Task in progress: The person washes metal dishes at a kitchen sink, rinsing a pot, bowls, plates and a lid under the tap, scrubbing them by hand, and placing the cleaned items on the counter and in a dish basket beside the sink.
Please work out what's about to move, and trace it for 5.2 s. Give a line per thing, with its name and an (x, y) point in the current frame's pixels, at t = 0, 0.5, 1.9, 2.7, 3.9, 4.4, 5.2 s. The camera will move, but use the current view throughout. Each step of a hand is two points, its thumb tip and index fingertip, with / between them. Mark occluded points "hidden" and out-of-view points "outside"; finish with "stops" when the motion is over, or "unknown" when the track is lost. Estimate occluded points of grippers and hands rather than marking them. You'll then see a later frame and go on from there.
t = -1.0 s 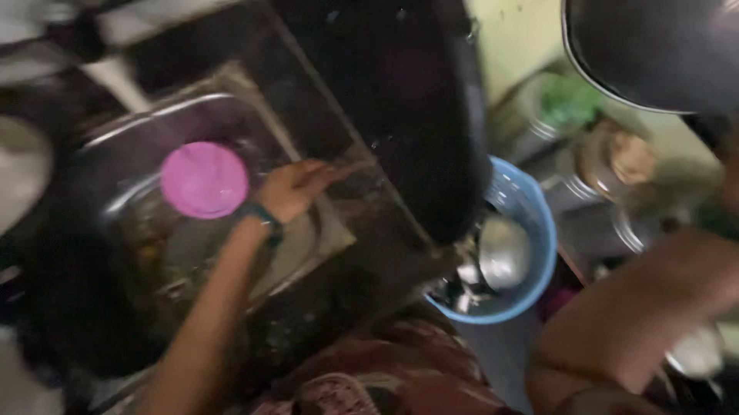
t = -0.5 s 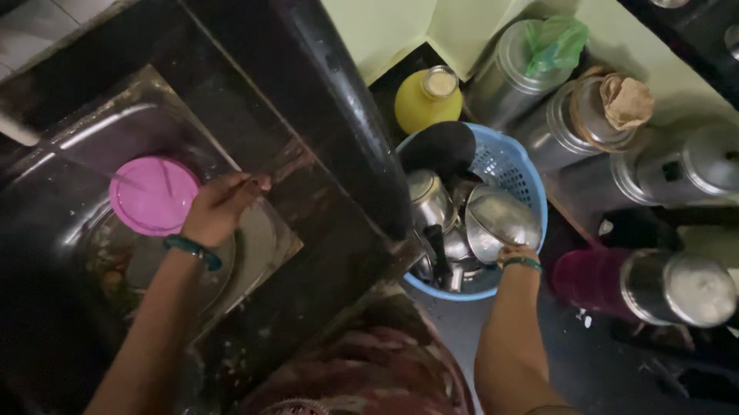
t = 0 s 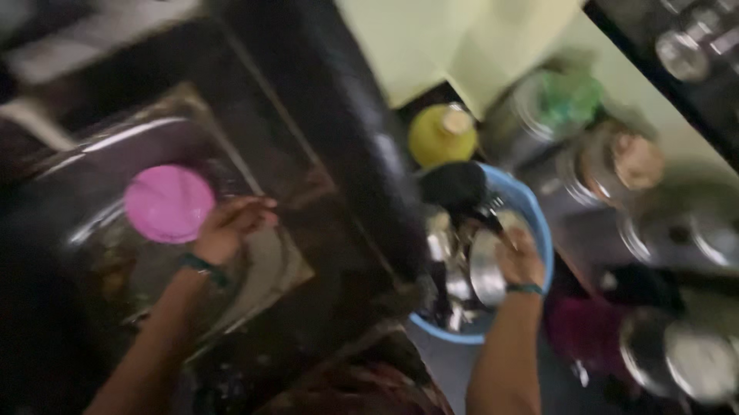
pink plastic lid: (170, 203) (170, 203) (182, 207) (169, 206) (227, 68) (538, 219) hidden
left hand: (257, 205)/(268, 200) (222, 196)/(229, 173) (109, 212)/(119, 202) (90, 223)/(92, 208) (209, 185)/(213, 186) (241, 228)/(253, 224) (112, 268)/(113, 260)
right hand: (532, 225)/(526, 215) (383, 223)/(330, 210) (173, 256)/(162, 237) (138, 197)/(126, 152) (249, 129)/(257, 111) (551, 215)/(570, 209) unknown

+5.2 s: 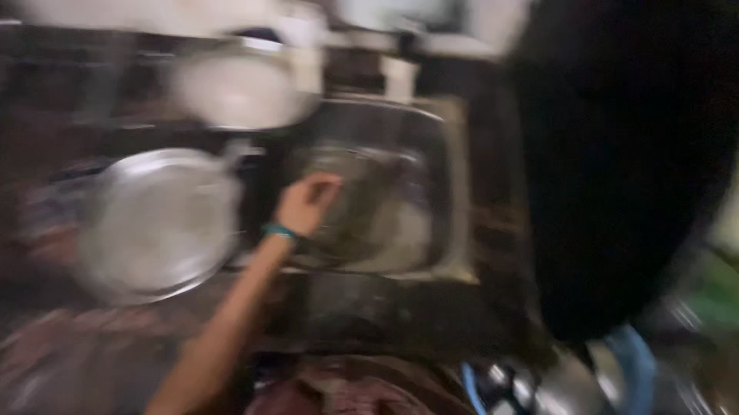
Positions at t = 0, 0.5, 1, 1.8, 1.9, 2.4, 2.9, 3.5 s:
smaller round steel plate: (237, 90) (247, 79) (241, 131) (387, 170) (388, 176) (383, 179) (378, 193) (377, 176)
left hand: (333, 187)/(334, 182) (252, 143)/(241, 119) (273, 182)/(280, 162) (373, 219)/(384, 205) (374, 215)/(386, 197) (358, 179)/(354, 170) (373, 168)/(367, 165) (330, 156)/(340, 157)

